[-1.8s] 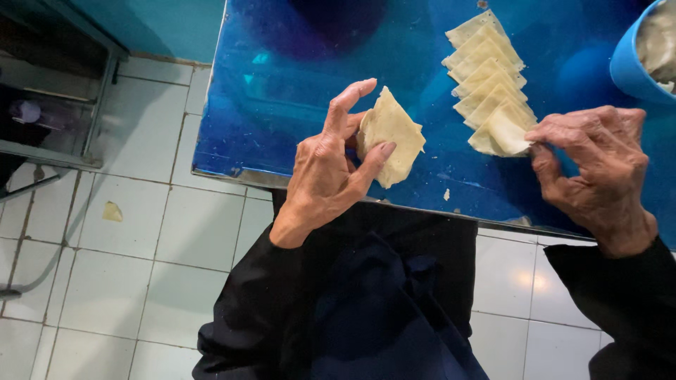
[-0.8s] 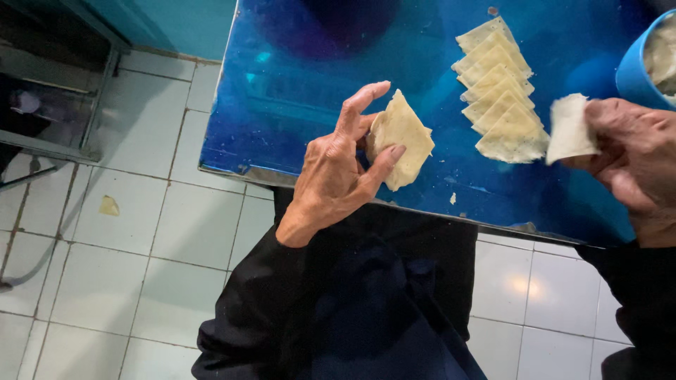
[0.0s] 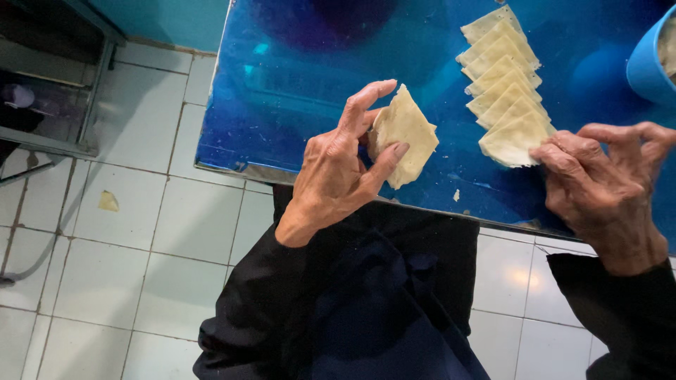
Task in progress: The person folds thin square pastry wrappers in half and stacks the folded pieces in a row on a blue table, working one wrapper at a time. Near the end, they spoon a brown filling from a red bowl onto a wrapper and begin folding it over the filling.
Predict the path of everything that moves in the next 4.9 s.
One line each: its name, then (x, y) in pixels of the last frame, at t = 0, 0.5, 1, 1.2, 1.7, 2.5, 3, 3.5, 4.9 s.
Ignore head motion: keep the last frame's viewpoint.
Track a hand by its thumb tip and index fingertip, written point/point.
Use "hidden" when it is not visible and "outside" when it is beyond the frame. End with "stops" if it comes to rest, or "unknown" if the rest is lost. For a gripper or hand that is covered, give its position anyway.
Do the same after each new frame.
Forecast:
stack of pastry wrappers: (406, 137) (406, 137) (406, 137) (405, 137) (403, 134) (397, 126) (398, 136) (405, 135) (406, 139)
thin pastry wrapper: hidden hidden hidden hidden hidden (401, 139) (430, 134) (516, 128) (542, 168)
left hand: (405, 145)/(386, 78) (405, 146)/(386, 79) (404, 146)/(386, 81) (407, 145)/(386, 76) (398, 150)/(377, 60) (412, 145)/(376, 53) (403, 142)/(374, 53) (394, 146)/(369, 60) (392, 155)/(374, 64)
right hand: (549, 159)/(538, 153) (559, 155)/(553, 140) (535, 126)/(547, 120) (537, 124)/(552, 124) (429, 167)/(437, 144) (411, 147)/(417, 130) (448, 119)/(440, 102) (536, 117)/(514, 116) (451, 172)/(455, 161)

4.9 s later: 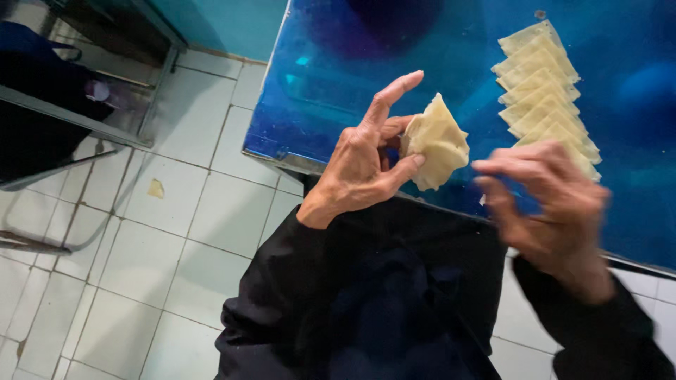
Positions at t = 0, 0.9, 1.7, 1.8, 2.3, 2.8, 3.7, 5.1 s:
thin pastry wrapper: hidden (422, 138) (572, 139) (557, 168) (564, 186) (569, 191) (578, 186) (578, 186)
left hand: (422, 159)/(412, 72) (433, 150)/(414, 68) (425, 152)/(407, 73) (424, 151)/(409, 74) (425, 154)/(410, 77) (425, 154)/(413, 79) (419, 164)/(414, 74) (439, 158)/(420, 64)
right hand: (480, 179)/(485, 168) (446, 148)/(450, 139) (599, 168)/(597, 153) (583, 190)/(581, 174) (583, 208)/(567, 200) (580, 180)/(585, 161) (563, 175)/(560, 160) (459, 149)/(456, 148)

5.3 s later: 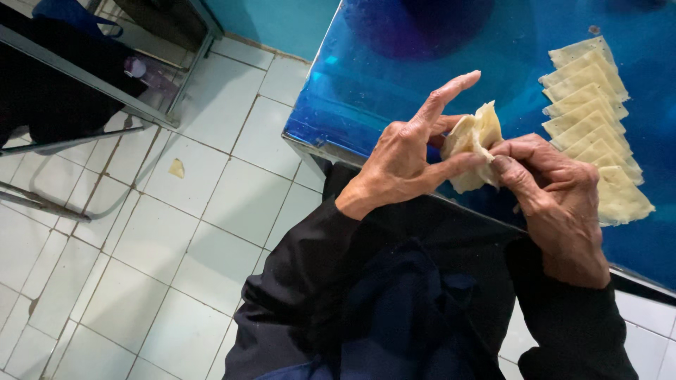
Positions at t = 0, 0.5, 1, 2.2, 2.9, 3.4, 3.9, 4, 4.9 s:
stack of pastry wrappers: (471, 144) (468, 144) (471, 148) (478, 153) (480, 154) (480, 150) (479, 149) (477, 148) (468, 136)
thin pastry wrapper: (485, 154) (488, 158) (515, 156) (657, 238) (607, 207) (644, 200) (644, 200) (644, 200) hidden
thin pastry wrapper: hidden hidden hidden hidden hidden hidden (527, 160) (531, 164) (556, 204)
left hand: (478, 163)/(468, 73) (478, 159)/(465, 66) (466, 156)/(463, 64) (460, 159)/(461, 72) (462, 161)/(466, 79) (475, 156)/(470, 74) (470, 151)/(468, 74) (468, 148)/(466, 69) (446, 133)/(431, 62)
right hand: (497, 161)/(490, 157) (505, 156)/(494, 152) (529, 143)/(527, 148) outside (612, 236)/(607, 226) (501, 196)/(522, 175) (567, 150)/(545, 138) (584, 150)/(549, 137) (558, 208)/(572, 188)

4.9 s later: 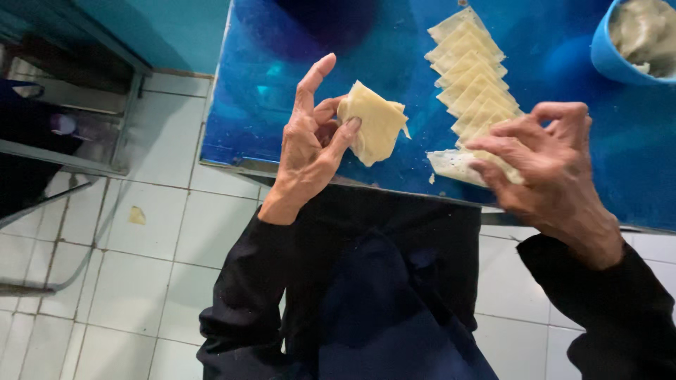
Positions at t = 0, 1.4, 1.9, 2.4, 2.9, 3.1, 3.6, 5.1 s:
stack of pastry wrappers: (373, 122) (320, 107) stops
thin pastry wrapper: (465, 166) (519, 171) (541, 128) (513, 175) (506, 180) (504, 180) (515, 177) (515, 177)
left hand: (357, 124)/(324, 61) (511, 177)/(526, 162) (522, 128)/(529, 117) (488, 193)/(498, 185) (493, 194)/(495, 173) (481, 187)/(485, 168) (488, 191)/(501, 152) (499, 181)/(512, 56)
right hand: (472, 169)/(477, 148) (506, 195)/(520, 163) (547, 138)/(564, 135) (533, 189)/(522, 179) (517, 168)/(521, 156) (507, 157)/(513, 147) (634, 110)/(652, 92) (525, 167)/(527, 150)

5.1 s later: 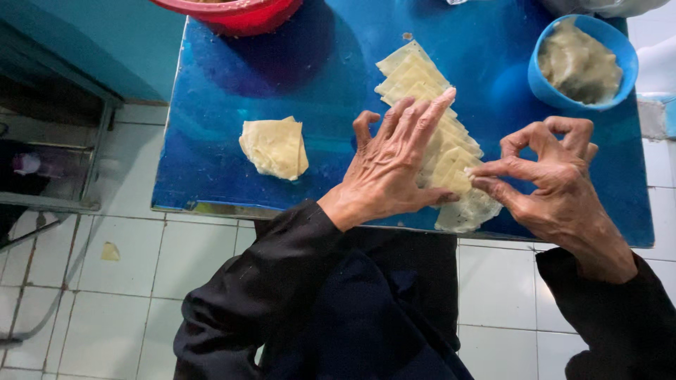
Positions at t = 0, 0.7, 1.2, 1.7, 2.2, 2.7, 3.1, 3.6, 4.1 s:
left hand: (454, 207)/(449, 93) (452, 212)/(438, 91) (449, 210)/(429, 87) (436, 174)/(412, 68) (428, 148)/(402, 81) (430, 149)/(404, 84) stops
right hand: (477, 193)/(477, 176) (452, 167)/(480, 113) (431, 127)/(455, 77) (422, 105)/(449, 64) (411, 79)/(441, 41) (413, 32)/(438, 22) (557, 70)/(568, 60) (575, 116)/(588, 94) (573, 111)/(595, 95)

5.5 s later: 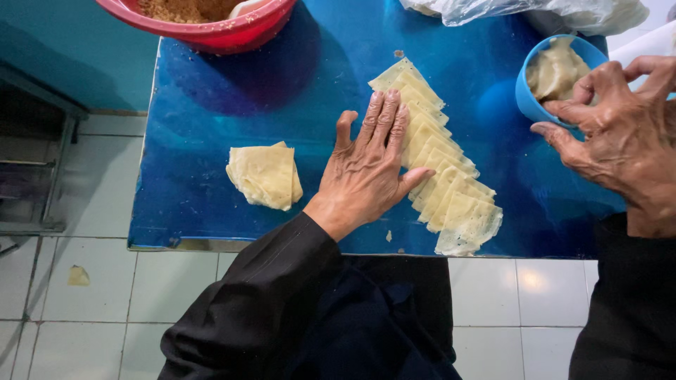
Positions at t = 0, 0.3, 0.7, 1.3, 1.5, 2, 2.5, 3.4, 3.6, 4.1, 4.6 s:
right hand: (541, 136)/(558, 110) (546, 132)/(580, 112) (570, 139)/(583, 122) (582, 140)/(595, 130) (573, 148)/(590, 134) (456, 186)/(471, 165) (431, 131)/(452, 96) (397, 64)/(434, 35) (406, 65)/(429, 45) (445, 124)/(454, 78) (422, 128)/(434, 66)

